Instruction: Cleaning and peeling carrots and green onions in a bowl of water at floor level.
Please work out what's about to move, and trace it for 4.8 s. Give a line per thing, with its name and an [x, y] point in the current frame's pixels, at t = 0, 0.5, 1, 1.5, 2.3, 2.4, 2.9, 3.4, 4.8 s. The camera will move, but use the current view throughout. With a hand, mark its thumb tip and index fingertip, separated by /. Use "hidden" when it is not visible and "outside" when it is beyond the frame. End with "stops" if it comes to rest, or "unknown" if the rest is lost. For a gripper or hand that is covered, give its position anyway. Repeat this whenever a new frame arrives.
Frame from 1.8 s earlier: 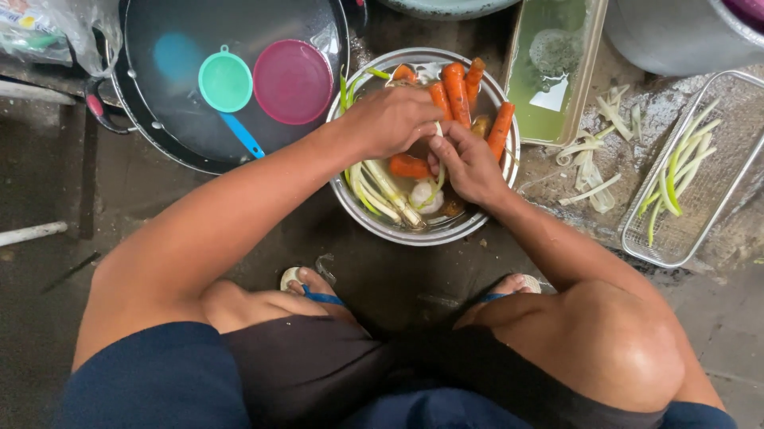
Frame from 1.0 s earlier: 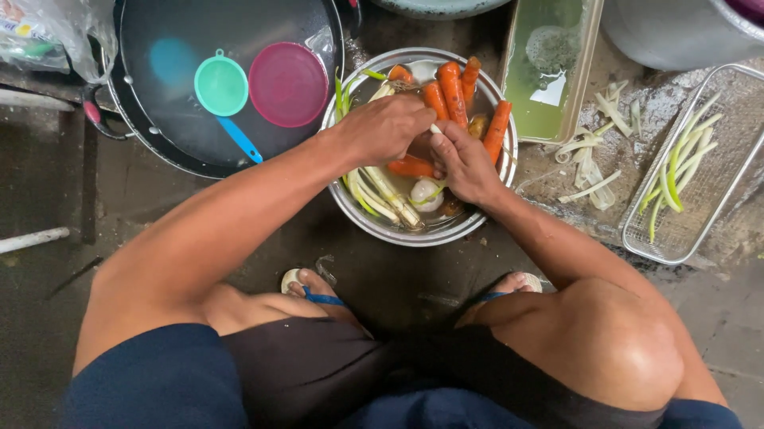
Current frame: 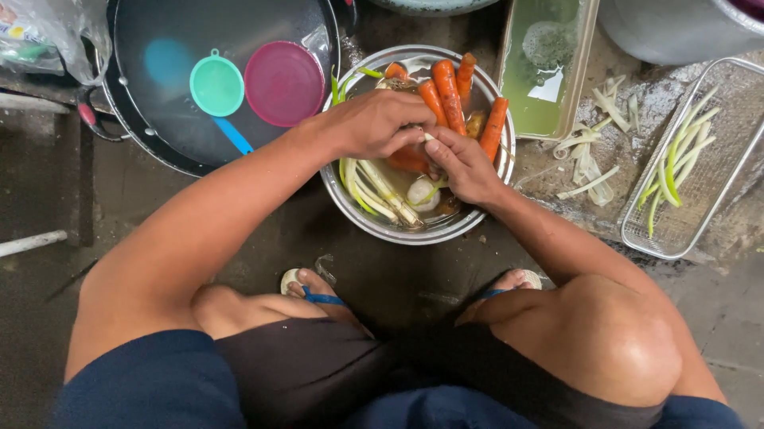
green onion stalk with green tip: [431, 143] [439, 144] [479, 127] [440, 129] [430, 126] [429, 126] [421, 123] [449, 141] [449, 141]
left hand: [423, 135]/[419, 135] [429, 139]/[423, 137] [433, 120]/[437, 116] [602, 154]/[611, 152] [388, 132]/[386, 136] [392, 130]/[386, 133] [393, 115]/[379, 129] [410, 107]/[405, 122] [409, 114]/[405, 138]
right hand: [430, 143]/[417, 156] [433, 141]/[420, 157] [435, 135]/[421, 145] [424, 156]/[419, 147] [421, 124]/[419, 121] [416, 131]/[417, 126] [429, 137]/[431, 127] [444, 144]/[446, 109] [441, 150]/[448, 146]

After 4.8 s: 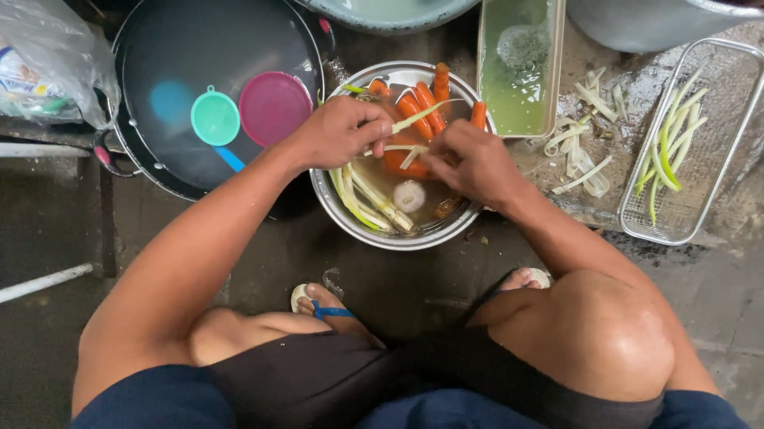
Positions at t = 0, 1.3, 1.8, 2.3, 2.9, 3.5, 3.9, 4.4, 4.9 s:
pale green onion outer layer: [418, 118] [423, 126] [406, 137] [407, 140] [402, 169] [405, 154] [408, 152] [423, 157] [425, 152]
left hand: [387, 127]/[386, 149] [399, 125]/[403, 133] [401, 139]/[400, 146] [391, 136]/[386, 144] [385, 177]/[376, 180] [407, 159]/[396, 156] [406, 152]/[399, 152] [411, 151]/[399, 153] [418, 152]/[406, 163]
right hand: [425, 157]/[430, 154] [461, 124]/[453, 125] [420, 148]/[422, 119] [433, 142]/[436, 145] [411, 190]/[418, 189] [418, 165]/[415, 153] [419, 160]/[413, 152] [420, 159]/[417, 153] [422, 154]/[421, 151]

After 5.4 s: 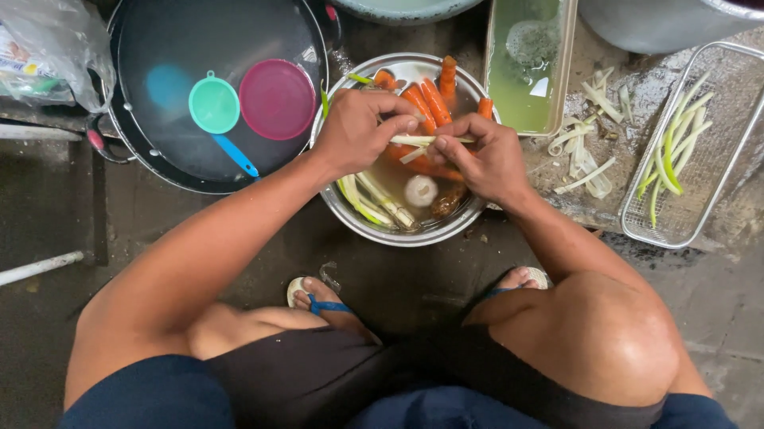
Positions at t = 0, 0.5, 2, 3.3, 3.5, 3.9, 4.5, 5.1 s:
pale green onion outer layer: [420, 141] [432, 134] [456, 125] [396, 138] [394, 120] [406, 141] [412, 125] [406, 137]
left hand: [414, 120]/[420, 118] [409, 124]/[416, 110] [428, 147]/[431, 154] [378, 149]/[370, 144] [377, 139]/[379, 143] [388, 133]/[380, 143] [390, 122]/[369, 129] [382, 141]/[380, 141]
right hand: [438, 139]/[435, 133] [445, 136]/[451, 124] [490, 113]/[483, 107] [417, 152]/[420, 155] [402, 143]/[408, 142] [416, 144]/[422, 142] [441, 134]/[444, 134] [404, 143]/[413, 145]

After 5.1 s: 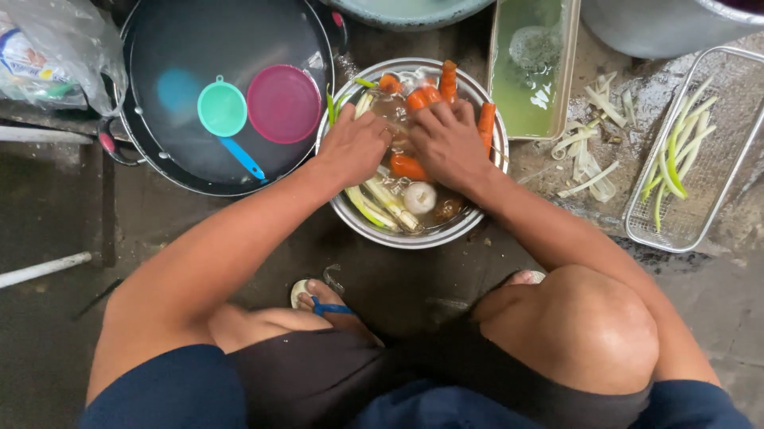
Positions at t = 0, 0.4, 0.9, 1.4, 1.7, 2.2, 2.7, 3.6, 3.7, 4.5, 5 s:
green onion stalk with green tip: [426, 145] [426, 145] [426, 145] [426, 145] [426, 145] [426, 145] [426, 145] [426, 145] [426, 145] [406, 140] [397, 123]
pale green onion outer layer: [410, 134] [406, 141] [420, 144] [426, 135] [426, 139] [426, 145] [629, 108] hidden hidden hidden hidden
left hand: [386, 139]/[384, 138] [401, 138]/[385, 134] [412, 152]/[420, 130] [398, 128]/[385, 143] [389, 123]/[371, 139] [418, 144]/[404, 143] [384, 139]/[377, 138] [396, 154]/[392, 144] [396, 153]/[403, 131] [374, 136]/[374, 141] [386, 129]/[374, 122]
right hand: [408, 140]/[417, 142] [405, 149]/[410, 130] [426, 153]/[435, 146] [443, 143]/[446, 142] [458, 133]/[460, 130] [436, 155]/[433, 141] [636, 132]/[637, 130] [453, 185]/[457, 176] [455, 188]/[458, 163] [420, 156]/[424, 115] [421, 136]/[421, 127]

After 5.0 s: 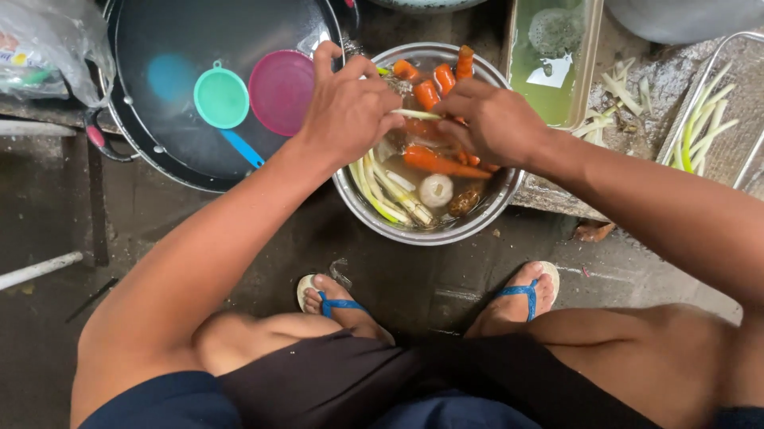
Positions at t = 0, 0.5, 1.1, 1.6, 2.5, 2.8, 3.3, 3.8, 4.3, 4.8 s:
green onion stalk with green tip: [417, 114] [437, 129] [441, 120] [444, 115] [531, 105] [628, 92] [567, 113] [680, 85] [719, 161] hidden
left hand: [403, 120]/[390, 113] [431, 128]/[420, 128] [435, 115]/[425, 127] [432, 113]/[424, 125] [409, 142]/[396, 141] [412, 155]/[413, 137] [530, 137]/[527, 134] [577, 149]/[562, 164] [588, 179]/[584, 170] [402, 121]/[391, 127]
right hand: [440, 127]/[439, 118] [440, 138]/[444, 126] [455, 124]/[459, 120] [459, 117]/[463, 110] [528, 108]/[530, 95] [624, 84]/[632, 84] [559, 111]/[568, 109] [615, 115]/[639, 102] [731, 156]/[757, 152] [505, 155]/[508, 147]

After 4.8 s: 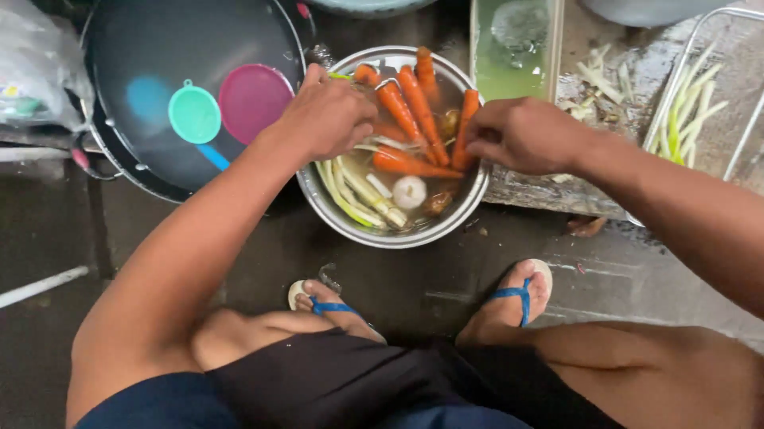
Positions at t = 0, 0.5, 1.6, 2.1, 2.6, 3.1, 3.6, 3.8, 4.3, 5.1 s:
thin white green onion strip: [394, 144] hidden [391, 111] [389, 112] [384, 110] [380, 89] [406, 96] [406, 99] [378, 93] [378, 118]
left hand: [368, 124]/[358, 131] [348, 139]/[353, 147] [373, 124]/[370, 123] [374, 120]/[377, 119] [370, 110]/[362, 125] [371, 99]/[369, 107] [390, 108]/[394, 104] [396, 108]/[396, 94] [369, 83]/[375, 85] [384, 120]/[383, 123]
right hand: [470, 151]/[474, 144] [385, 144]/[382, 139] [398, 113]/[401, 107] [399, 111]/[405, 106] [398, 113]/[405, 114] [395, 118]/[396, 109] [401, 112]/[402, 94] [403, 114]/[403, 101] [414, 133]/[410, 122] [395, 136]/[401, 137]

